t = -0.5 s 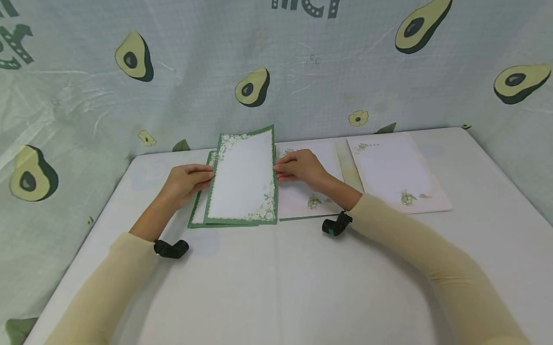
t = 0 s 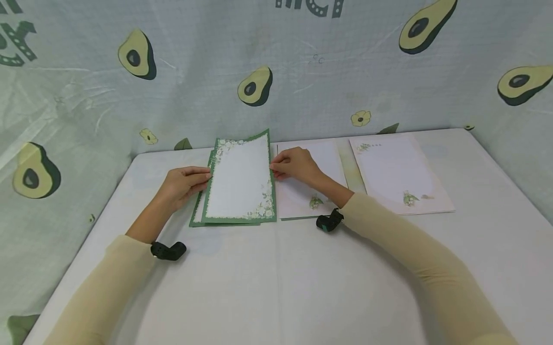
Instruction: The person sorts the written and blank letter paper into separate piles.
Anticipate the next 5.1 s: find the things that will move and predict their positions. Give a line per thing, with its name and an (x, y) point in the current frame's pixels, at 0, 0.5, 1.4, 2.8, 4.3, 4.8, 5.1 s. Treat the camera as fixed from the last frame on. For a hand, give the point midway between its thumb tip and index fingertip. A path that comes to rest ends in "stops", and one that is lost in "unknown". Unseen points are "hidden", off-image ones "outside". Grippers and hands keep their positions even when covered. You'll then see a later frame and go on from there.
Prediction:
green-bordered letter paper: (240, 179) (237, 179) (227, 175) (233, 183) stops
left hand: (206, 173) (205, 172) (195, 174) (201, 178) (235, 185) (271, 178) (273, 181)
right hand: (267, 167) (265, 169) (254, 167) (260, 173) (336, 163) (348, 166) (345, 168)

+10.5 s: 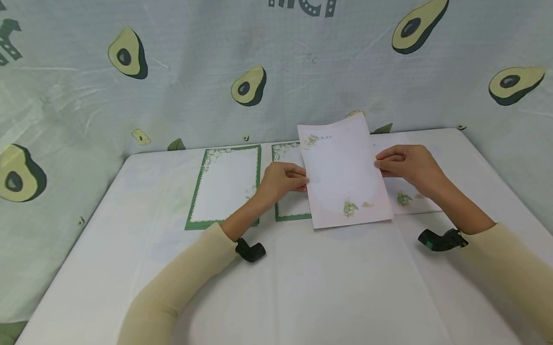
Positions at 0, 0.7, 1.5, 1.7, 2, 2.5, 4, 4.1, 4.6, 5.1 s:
pale pink floral letter paper: (342, 172) (360, 166) (377, 156) (382, 157) (392, 159) (393, 161) (392, 166) (391, 167) (390, 171) (389, 171)
left hand: (304, 178) (322, 172) (338, 162) (343, 163) (354, 163) (355, 164) (354, 168) (353, 169) (350, 168) (314, 165)
right hand: (373, 161) (388, 154) (407, 142) (413, 143) (421, 144) (420, 147) (419, 154) (420, 155) (418, 158) (406, 158)

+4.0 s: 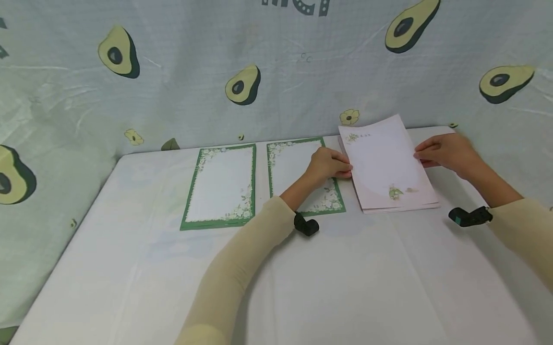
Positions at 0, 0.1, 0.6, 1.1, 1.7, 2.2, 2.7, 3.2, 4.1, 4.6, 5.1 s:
green-bordered letter paper: (302, 175) (302, 175) (302, 175) (302, 175) (302, 175) (302, 175) (302, 180) (305, 179) (295, 168) (292, 161) (284, 160)
left hand: (348, 166) (348, 167) (345, 167) (309, 164) (258, 170) (265, 177) (268, 175) (270, 171) (257, 161) (252, 158) (247, 159)
right hand: (413, 152) (413, 154) (412, 156) (399, 156) (343, 167) (332, 173) (329, 171) (331, 169) (326, 157) (322, 156) (317, 153)

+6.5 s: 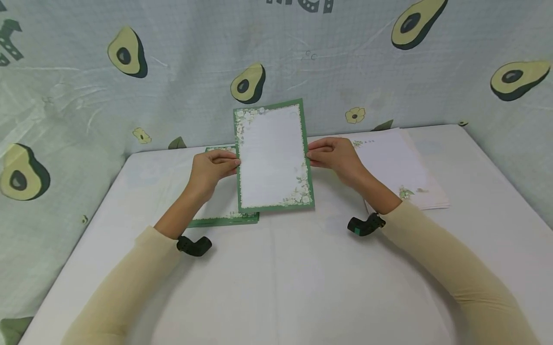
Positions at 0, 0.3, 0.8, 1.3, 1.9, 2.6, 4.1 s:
green-bordered letter paper: (273, 157) (266, 157) (259, 158) (250, 159) (241, 161) (230, 166) (226, 178)
left hand: (234, 159) (228, 160) (221, 160) (212, 161) (203, 164) (193, 167) (193, 172)
right hand: (305, 152) (297, 152) (290, 153) (281, 154) (271, 158) (261, 162) (253, 170)

